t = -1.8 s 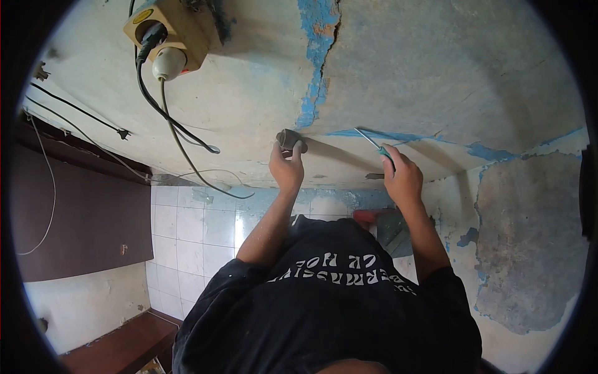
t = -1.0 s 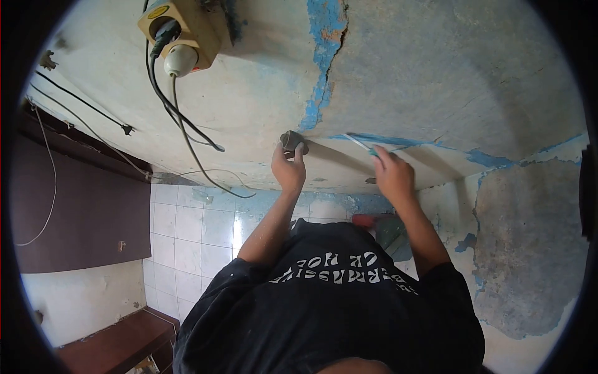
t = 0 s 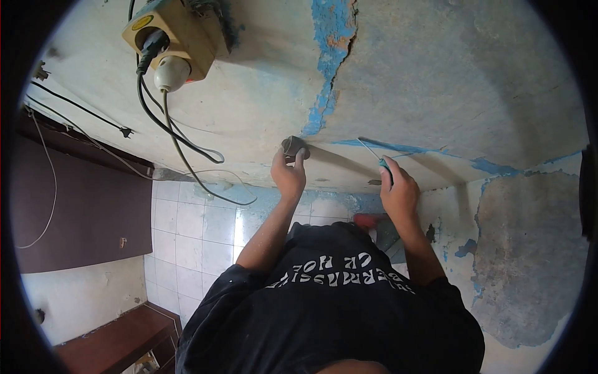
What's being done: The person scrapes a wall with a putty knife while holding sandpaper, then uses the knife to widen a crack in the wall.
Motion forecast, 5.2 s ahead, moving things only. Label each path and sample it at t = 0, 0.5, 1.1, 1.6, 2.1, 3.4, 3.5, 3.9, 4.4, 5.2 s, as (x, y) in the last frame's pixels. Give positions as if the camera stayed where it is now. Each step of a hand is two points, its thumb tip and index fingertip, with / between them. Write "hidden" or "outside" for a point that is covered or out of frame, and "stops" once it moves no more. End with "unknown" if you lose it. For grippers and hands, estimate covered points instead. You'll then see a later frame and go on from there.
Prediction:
green-handled putty knife: (377, 157) (377, 163) (350, 172) (349, 173) (350, 178) (322, 162) (322, 162) (310, 163) (314, 163) (320, 162)
folded gray sandpaper: (294, 147) (295, 147) (292, 150) (285, 158) (283, 146) (265, 134) stops
left hand: (302, 151)/(293, 145) (303, 153)/(291, 147) (299, 155)/(289, 148) (291, 162)/(286, 152) (287, 152)/(285, 140) (264, 142)/(262, 133) stops
right hand: (383, 170)/(385, 157) (381, 174)/(383, 163) (348, 186)/(360, 170) (345, 185)/(356, 169) (342, 186)/(354, 176) (310, 167)/(323, 163) (310, 167)/(322, 164) (303, 169)/(312, 165) (308, 169)/(313, 165) (312, 167)/(317, 164)

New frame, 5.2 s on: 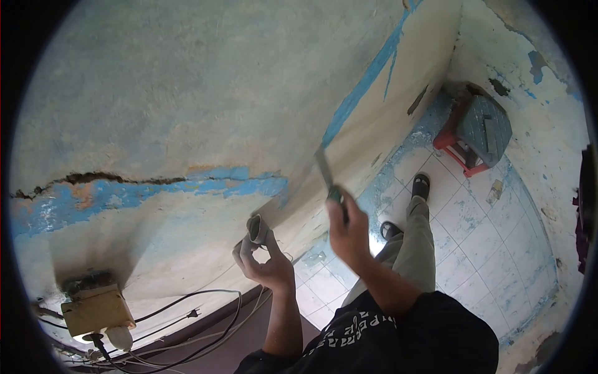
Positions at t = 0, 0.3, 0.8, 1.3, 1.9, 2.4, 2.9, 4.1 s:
green-handled putty knife: (332, 187) (325, 197) (332, 186) (330, 192) (332, 183) (333, 184) (328, 198) (329, 188)
right hand: (328, 204)/(333, 190) (322, 213)/(328, 199) (327, 205)/(329, 194) (327, 205)/(332, 192) (331, 198)/(335, 183) (331, 199)/(333, 189) (326, 215)/(331, 201) (328, 201)/(332, 186)

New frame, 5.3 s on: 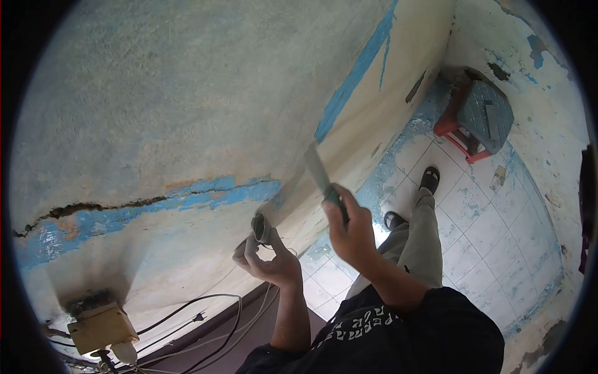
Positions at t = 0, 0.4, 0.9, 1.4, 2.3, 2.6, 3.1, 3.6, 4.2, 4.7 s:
green-handled putty knife: (326, 187) (328, 182) (329, 182) (320, 199) (335, 173) (331, 179) (320, 191) (345, 151) (332, 181) (332, 176)
right hand: (328, 204)/(332, 187) (325, 200)/(329, 186) (325, 199)/(330, 183) (323, 209)/(325, 192) (331, 188)/(333, 174) (328, 203)/(334, 184) (319, 211)/(327, 186) (340, 176)/(344, 161) (326, 205)/(334, 188) (327, 201)/(335, 178)

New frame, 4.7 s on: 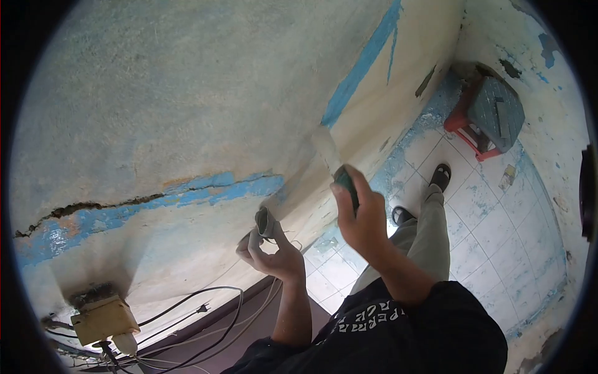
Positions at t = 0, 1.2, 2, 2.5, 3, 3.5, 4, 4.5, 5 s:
green-handled putty knife: (337, 170) (340, 174) (361, 131) (341, 166) (332, 180) (345, 165) (366, 124) (342, 162) (342, 166)
right hand: (331, 196)/(341, 172) (338, 192)/(344, 176) (355, 151)/(358, 142) (336, 182)/(340, 170) (332, 196)/(334, 179) (341, 183)/(340, 174) (363, 139)/(357, 138) (345, 177)/(338, 170) (341, 182)/(337, 172)

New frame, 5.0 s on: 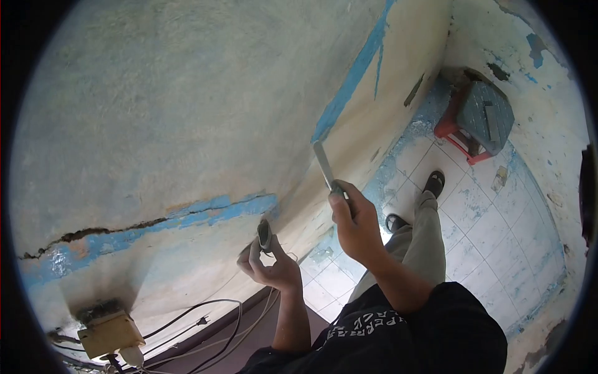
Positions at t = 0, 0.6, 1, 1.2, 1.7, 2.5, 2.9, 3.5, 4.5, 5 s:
green-handled putty knife: (332, 182) (341, 168) (360, 127) (353, 149) (339, 174) (329, 181) (334, 178) (330, 185) (324, 189) (332, 177)
right hand: (331, 197)/(328, 188) (340, 181)/(336, 175) (352, 151)/(350, 149) (351, 164)/(346, 161) (337, 188)/(338, 177) (327, 202)/(335, 182) (330, 203)/(337, 179) (326, 203)/(334, 181) (327, 201)/(331, 182) (329, 199)/(334, 182)

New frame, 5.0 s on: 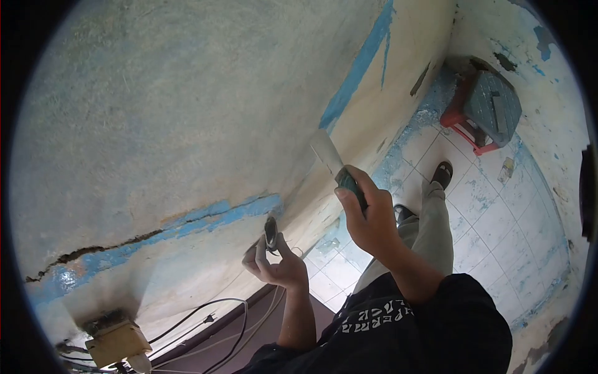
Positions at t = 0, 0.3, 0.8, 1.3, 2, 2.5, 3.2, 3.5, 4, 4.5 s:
green-handled putty knife: (339, 173) (348, 146) (338, 181) (360, 124) (349, 150) (339, 175) (345, 167) (340, 176) (339, 178) (348, 157)
right hand: (337, 196)/(342, 177) (344, 172)/(350, 151) (334, 200)/(340, 180) (352, 149)/(357, 133) (343, 174)/(350, 153) (341, 193)/(345, 171) (342, 187)/(347, 167) (337, 196)/(344, 174) (338, 199)/(346, 178) (347, 178)/(353, 156)

